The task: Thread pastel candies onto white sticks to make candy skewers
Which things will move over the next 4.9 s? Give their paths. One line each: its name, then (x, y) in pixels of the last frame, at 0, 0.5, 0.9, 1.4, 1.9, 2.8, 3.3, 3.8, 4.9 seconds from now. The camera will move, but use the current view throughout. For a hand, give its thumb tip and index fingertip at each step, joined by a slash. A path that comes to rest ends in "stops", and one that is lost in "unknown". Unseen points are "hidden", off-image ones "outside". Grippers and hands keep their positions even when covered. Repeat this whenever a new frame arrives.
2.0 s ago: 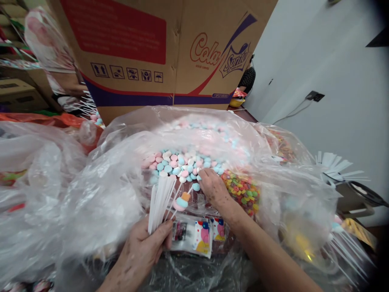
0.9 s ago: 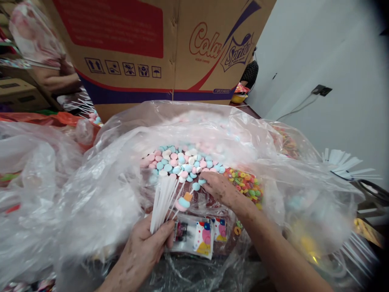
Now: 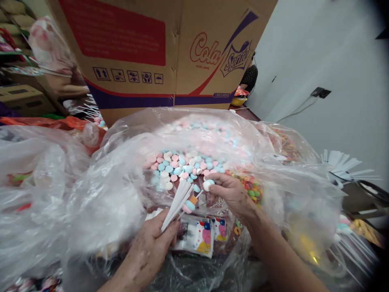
bundle of white sticks: (177, 204) (183, 204) (183, 205) (181, 203) (179, 203) (163, 205) (163, 205) (166, 205) (182, 211)
white skewer stick with candies: (187, 208) (191, 210) (192, 208) (193, 207) (191, 211) (180, 210) (182, 209) (182, 212) (189, 222)
blue and white candy pair: (208, 185) (209, 189) (206, 190) (203, 196) (200, 196) (189, 194) (190, 194) (191, 196) (197, 215)
left hand: (178, 221)/(174, 239) (181, 220)/(178, 238) (184, 219)/(182, 236) (185, 219)/(182, 242) (188, 219)/(185, 237) (181, 220)/(176, 246) (182, 220)/(177, 247) (182, 221)/(176, 248) (185, 226)/(180, 246)
right hand: (208, 186)/(205, 181) (210, 190)/(205, 180) (207, 193)/(199, 184) (206, 201)/(195, 188) (205, 207)/(194, 189) (227, 192)/(221, 193) (220, 192)/(216, 194) (216, 189)/(212, 193) (201, 214)/(200, 209)

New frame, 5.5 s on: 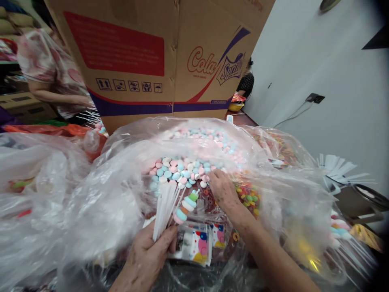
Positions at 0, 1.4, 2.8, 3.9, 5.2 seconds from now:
bundle of white sticks: (164, 209) (160, 210) (158, 210) (169, 215) (179, 212)
left hand: (177, 225)/(171, 250) (172, 227)/(166, 251) (169, 224)/(165, 248) (174, 232)/(167, 253) (180, 226)/(177, 245)
right hand: (211, 180)/(207, 179) (205, 182)/(200, 183) (211, 191)/(208, 193) (206, 199)/(205, 202) (202, 203)/(194, 191)

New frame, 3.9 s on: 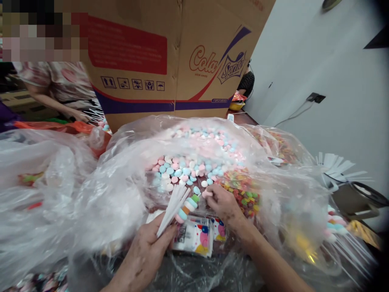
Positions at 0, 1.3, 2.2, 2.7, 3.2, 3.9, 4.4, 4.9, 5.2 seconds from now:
bundle of white sticks: (173, 208) (182, 206) hidden hidden (169, 193) (169, 194) (160, 183) (150, 167) (166, 178)
white skewer stick with candies: (181, 217) (189, 214) (236, 211) (361, 234) (342, 222) (342, 222) (342, 222) hidden hidden
blue and white candy pair: (190, 204) (195, 203) (241, 196) hidden hidden hidden hidden hidden hidden
green gummy ring: (195, 199) (199, 198) (244, 191) hidden hidden hidden hidden hidden hidden
pink candy pair: (207, 194) (202, 193) (247, 185) (333, 202) hidden hidden hidden hidden hidden
large clear plastic candy bag: (194, 144) (194, 144) (194, 144) (194, 144) (194, 144) (194, 144) (199, 131) (194, 128) (196, 133)
left hand: (178, 224)/(171, 243) (184, 219)/(181, 237) unknown
right hand: (208, 194)/(207, 197) (204, 197)/(197, 187) (237, 201)/(241, 175) (347, 219)/(332, 198) unknown

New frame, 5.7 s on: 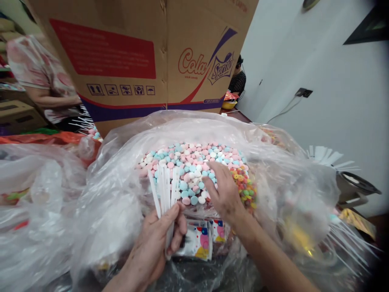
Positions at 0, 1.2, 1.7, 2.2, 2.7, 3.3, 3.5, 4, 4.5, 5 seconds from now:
bundle of white sticks: (165, 195) (168, 213) (163, 209) (161, 208) (164, 207) (174, 215) (182, 212) (183, 210) (184, 210) (182, 207)
white skewer stick with candies: hidden (192, 214) (184, 212) (181, 211) (182, 212) (190, 216) (194, 216) (193, 214) (196, 214) (195, 211)
pink and white candy pair: hidden hidden hidden hidden (202, 203) (208, 196) (212, 192) (208, 194) (206, 194) (196, 209)
left hand: (182, 201)/(186, 210) (190, 228)/(188, 262) (182, 223)/(181, 253) (180, 222)/(178, 249) (181, 222)/(180, 248) (183, 228)/(180, 244) (183, 228)/(182, 242) (183, 227)/(182, 241) (189, 226)/(190, 233) (192, 224)/(192, 230)
right hand: (202, 180)/(202, 165) (218, 201)/(212, 201) (213, 194)/(209, 193) (204, 199)/(199, 202) (205, 202)/(198, 203) (207, 197)/(206, 196) (212, 191)/(211, 189) (209, 194)/(207, 187) (210, 200)/(204, 189) (213, 207)/(205, 194)

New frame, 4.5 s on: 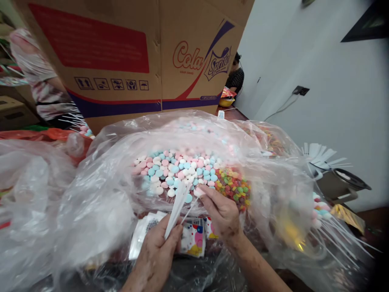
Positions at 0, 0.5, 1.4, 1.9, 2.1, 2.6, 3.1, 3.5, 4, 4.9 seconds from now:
bundle of white sticks: (177, 208) (174, 205) (172, 209) (185, 215) (188, 213) (184, 217) (151, 209) (149, 208) (148, 206) (152, 207)
white skewer stick with candies: (188, 212) (188, 209) (186, 213) (195, 218) (197, 217) (193, 226) (168, 212) (167, 210) (166, 209) (169, 210)
pink and white candy pair: (199, 191) (188, 207) (187, 211) (196, 218) (198, 217) (193, 226) (168, 211) (167, 209) (167, 208) (170, 209)
orange gummy ring: hidden hidden hidden (211, 195) (211, 199) (199, 219) (174, 203) (172, 201) (171, 199) (175, 201)
left hand: (181, 224)/(182, 231) (183, 222)/(184, 228) (183, 226)/(183, 234) (185, 229)/(190, 236) (186, 229)/(193, 232) (187, 233)/(181, 254) (167, 222)/(163, 234) (164, 222)/(159, 236) (164, 221)/(158, 238) (166, 221)/(165, 232)
right hand: (203, 198)/(196, 186) (205, 205)/(197, 191) (213, 197)/(209, 204) (211, 195)/(213, 194) (212, 199)/(212, 196) (204, 216)/(197, 210) (206, 193)/(202, 194) (194, 196)/(186, 196) (192, 198)/(187, 199) (202, 200)/(198, 201)

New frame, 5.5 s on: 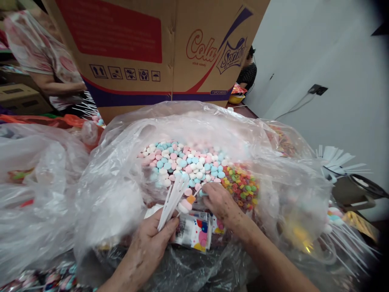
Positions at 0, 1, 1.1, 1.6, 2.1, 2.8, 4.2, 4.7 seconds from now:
bundle of white sticks: (172, 202) (172, 201) (172, 200) (171, 201) (179, 205) (187, 206) (179, 203) (156, 195)
white skewer stick with candies: (185, 206) (184, 205) (183, 204) (183, 205) (188, 209) (194, 209) (189, 210) (172, 202)
pink and white candy pair: (185, 206) (184, 205) (183, 204) (183, 205) (189, 209) hidden (189, 210) (172, 202)
orange gummy ring: (191, 200) (190, 198) (189, 198) (189, 198) (193, 201) (199, 204) (194, 205) (177, 196)
blue candy pair: hidden (207, 188) (208, 187) (203, 194) (212, 189) (210, 189) (198, 198) (180, 188)
left hand: (179, 218)/(177, 229) (178, 216)/(177, 227) (177, 216)/(177, 225) (177, 216)/(176, 226) (179, 218)/(182, 227) (182, 216)/(190, 216) (184, 216)/(183, 228) (173, 209)/(168, 224)
right hand: (206, 196)/(202, 196) (209, 189)/(203, 188) (209, 189)/(203, 187) (207, 196)/(202, 196) (211, 191)/(211, 187) (211, 190)/(210, 185) (209, 202)/(199, 186) (210, 189)/(205, 190)

